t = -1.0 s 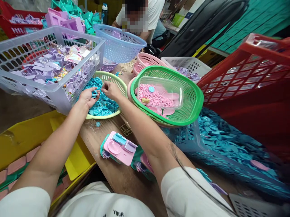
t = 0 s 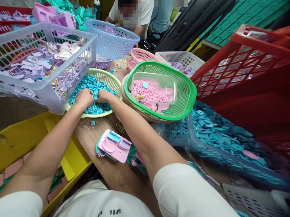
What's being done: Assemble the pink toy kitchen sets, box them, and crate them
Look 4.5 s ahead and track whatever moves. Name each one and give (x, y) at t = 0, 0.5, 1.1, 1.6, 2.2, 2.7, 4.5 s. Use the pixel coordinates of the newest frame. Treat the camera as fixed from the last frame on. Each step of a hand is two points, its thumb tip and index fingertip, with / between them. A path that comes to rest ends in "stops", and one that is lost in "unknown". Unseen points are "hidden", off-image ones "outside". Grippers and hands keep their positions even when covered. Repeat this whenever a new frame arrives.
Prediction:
few small blue toy discs: hidden hidden (99, 91) (100, 96) (101, 100) (100, 97) outside
left hand: (93, 98)/(94, 99) (94, 98)/(92, 97) (96, 107)/(94, 104) (91, 98)/(94, 97) (94, 103)/(96, 100) (95, 104)/(98, 99) (191, 207)/(185, 194)

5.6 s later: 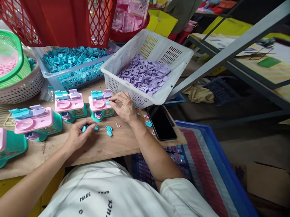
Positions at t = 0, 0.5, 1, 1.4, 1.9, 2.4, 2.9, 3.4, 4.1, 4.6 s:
handful of small blue toy parts: (85, 128) (82, 131) (91, 128) (94, 125) (100, 109) (103, 109) (104, 108) (94, 118) (82, 129) (83, 129)
round blue toy lid: hidden hidden (99, 121) (104, 114) (108, 100) (108, 100) (108, 101) (108, 100) (109, 103) (109, 103)
left hand: (95, 124)/(95, 126) (78, 119)/(88, 119) (101, 123)/(100, 122) (107, 117)/(106, 119) (106, 106)/(104, 96) (107, 107)/(106, 97) (107, 108)/(107, 96) (103, 110)/(107, 105) (83, 128)/(82, 128) (85, 130)/(83, 129)
right hand: (109, 102)/(107, 102) (103, 113)/(101, 106) (99, 118)/(99, 119) (108, 115)/(105, 114) (112, 100)/(109, 99) (112, 102)/(107, 101) (112, 102)/(107, 102) (111, 104)/(108, 104) (96, 132)/(97, 133) (85, 119)/(83, 120)

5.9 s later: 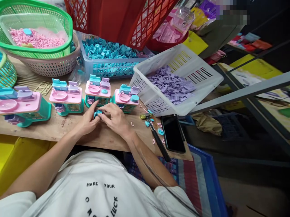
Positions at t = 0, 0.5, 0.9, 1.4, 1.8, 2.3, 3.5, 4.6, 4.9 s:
handful of small blue toy parts: (97, 113) (93, 113) (95, 114) (96, 116) (97, 116) (94, 115) (56, 121) (82, 127) (78, 124)
round blue toy lid: (98, 113) (102, 105) (108, 91) (104, 92) (105, 90) (105, 91) stops
round blue toy lid: hidden hidden hidden hidden hidden hidden hidden (85, 120) (86, 113)
left hand: (99, 116)/(98, 101) (105, 109)/(100, 112) (104, 112)/(105, 112) (103, 114)/(105, 114) (103, 114)/(105, 115) (97, 112)/(100, 112) (56, 105)/(67, 107) (85, 119)/(88, 116) (88, 117)/(87, 117)
right hand: (100, 114)/(98, 112) (102, 108)/(102, 107) (106, 90)/(106, 91) (103, 91)/(104, 91) (105, 92)/(106, 92) (104, 95)/(104, 97) (73, 98)/(73, 101) (83, 121)/(81, 119) (83, 113)/(85, 113)

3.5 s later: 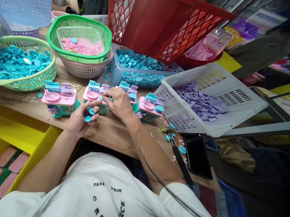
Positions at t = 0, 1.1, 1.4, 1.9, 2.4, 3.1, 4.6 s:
handful of small blue toy parts: (89, 115) (107, 125) (106, 121) (99, 117) hidden hidden (93, 128)
round blue toy lid: hidden (109, 119) (114, 113) (111, 108) (105, 96) (103, 97) (103, 99)
left hand: (92, 101)/(100, 104) (112, 118)/(114, 115) (119, 116)/(113, 116) (115, 112)/(108, 112) (107, 113)/(103, 99) (103, 109)/(103, 99) (98, 123)/(98, 120)
right hand: (102, 97)/(101, 100) (107, 120)/(105, 118) (111, 112)/(111, 112) (113, 108)/(109, 108) (105, 97)/(103, 96) (103, 100)/(101, 97) (103, 113)/(101, 111)

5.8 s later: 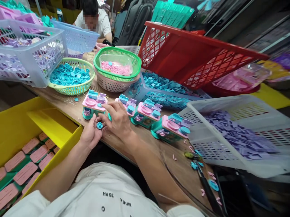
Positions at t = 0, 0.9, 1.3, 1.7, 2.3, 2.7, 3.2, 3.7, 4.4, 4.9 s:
red plastic crate: (195, 55) (195, 55) (195, 55) (195, 55) (195, 55) (195, 55) (200, 29) (210, 15) (205, 18) (205, 18)
round blue toy lid: hidden (107, 113) (102, 104) (100, 103) (99, 96) (99, 96) (99, 96) (99, 96) hidden hidden
bunch of clear plastic toy covers: hidden hidden hidden hidden hidden hidden hidden (207, 22) (207, 22) (214, 30)
left hand: (97, 112)/(104, 115) (106, 120)/(106, 111) (101, 119)/(103, 109) (101, 119)/(103, 108) (106, 112)/(108, 104) (163, 106)/(164, 101) (194, 28)/(212, 3) (181, 50)/(171, 51) (177, 64)/(183, 61) (185, 60)/(186, 61)
right hand: (99, 114)/(100, 108) (108, 114)/(106, 113) (103, 101)/(100, 101) (102, 104)/(99, 104) (125, 98)/(124, 91) (171, 106)/(168, 108) (226, 48)/(251, 21) (210, 67)/(205, 71) (187, 76)/(190, 60) (185, 76)/(189, 68)

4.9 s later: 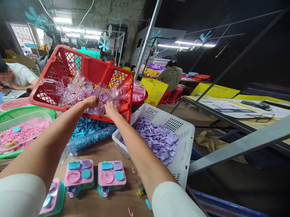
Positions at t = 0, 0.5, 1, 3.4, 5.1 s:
bunch of clear plastic toy covers: (88, 96) (93, 97) (68, 86) (61, 88) (158, 159)
left hand: (96, 106)/(98, 106) (101, 102)/(103, 99) (73, 86)/(70, 84) (64, 89)/(65, 89) (141, 132)/(138, 132)
right hand: (104, 115)/(103, 109) (102, 114)/(102, 106) (103, 112)/(96, 108) unknown

